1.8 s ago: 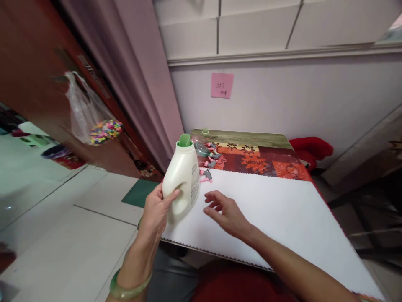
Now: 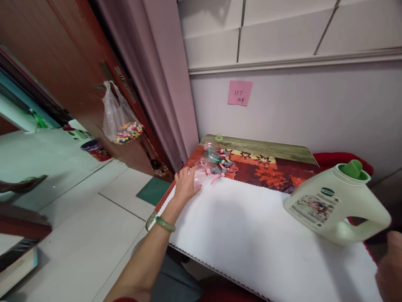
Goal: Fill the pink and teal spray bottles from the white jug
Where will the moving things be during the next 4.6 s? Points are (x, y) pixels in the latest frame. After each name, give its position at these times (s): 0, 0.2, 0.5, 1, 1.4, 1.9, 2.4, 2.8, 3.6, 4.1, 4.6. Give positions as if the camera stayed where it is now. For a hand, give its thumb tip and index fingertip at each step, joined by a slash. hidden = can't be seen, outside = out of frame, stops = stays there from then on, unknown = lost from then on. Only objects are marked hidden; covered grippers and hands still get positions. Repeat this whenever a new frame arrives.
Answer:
translucent pink spray bottle: (200, 174) (208, 184) (231, 219) (228, 222) (241, 268) (237, 226) (216, 259) (224, 202) (244, 193) stops
pink and grey trigger spray head: (216, 172) (224, 171) (246, 182) (243, 195) (249, 207) (244, 185) (259, 154) (256, 159) (252, 164) stops
left hand: (199, 185)/(197, 169) (212, 194)/(204, 174) (236, 220)/(226, 199) (233, 219)/(217, 197) (239, 265)/(245, 224) (245, 232)/(227, 196) (206, 254)/(223, 240) (232, 215)/(221, 190) (250, 202)/(237, 186) (252, 207)/(232, 184) (251, 207)/(231, 184)

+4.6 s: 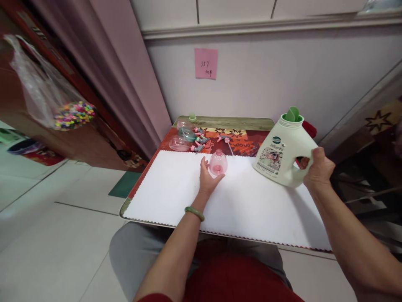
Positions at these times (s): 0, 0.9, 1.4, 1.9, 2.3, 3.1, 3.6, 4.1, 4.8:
white detergent jug with green spout: (286, 151) (292, 156) (296, 159) (291, 162) (295, 163) (283, 162) (227, 170) (172, 171) (157, 184)
translucent pink spray bottle: (218, 164) (211, 170) (217, 162) (226, 157) (223, 161) (221, 163) (221, 163) (221, 163) (223, 160)
left hand: (224, 174)/(205, 158) (180, 182)/(173, 178) (226, 173)/(209, 154) (232, 166)/(215, 154) (234, 173)/(212, 154) (210, 173)/(199, 166) (247, 211)/(239, 189) (171, 180)/(160, 178) (144, 195)/(136, 193)

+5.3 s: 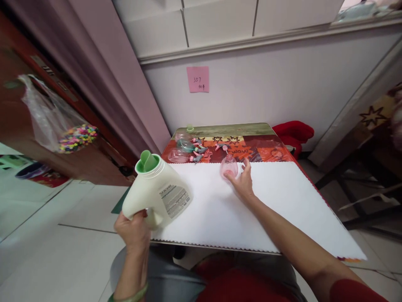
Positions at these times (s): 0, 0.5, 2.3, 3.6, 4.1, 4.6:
white detergent jug with green spout: (158, 193) hidden (159, 182) (182, 184) (181, 187) (178, 181)
right hand: (226, 173)/(244, 159) (243, 167)/(243, 171) (221, 173)/(234, 157) (201, 164)/(201, 161) (207, 160)/(205, 160) (214, 153)/(209, 152)

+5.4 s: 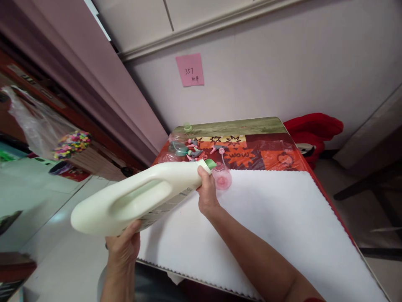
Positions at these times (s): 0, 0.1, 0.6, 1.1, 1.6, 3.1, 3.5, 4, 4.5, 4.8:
white detergent jug with green spout: (143, 196) (144, 196) (142, 194) (140, 195) (140, 194) (136, 195) (134, 197) stops
left hand: (141, 215)/(126, 201) (142, 214)/(126, 201) (144, 212)/(127, 199) (141, 213)/(124, 200) (141, 213)/(123, 199) (138, 215)/(119, 201) (137, 216)/(118, 202) stops

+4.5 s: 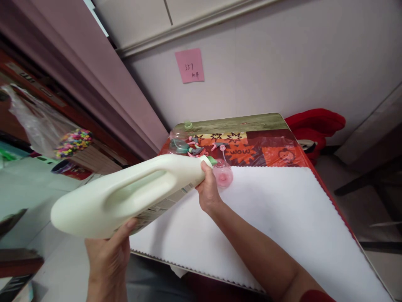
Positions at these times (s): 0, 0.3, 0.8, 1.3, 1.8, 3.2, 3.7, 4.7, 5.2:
left hand: (140, 213)/(119, 198) (140, 213)/(119, 198) (139, 215)/(118, 201) (137, 216)/(117, 205) (137, 215)/(116, 202) stops

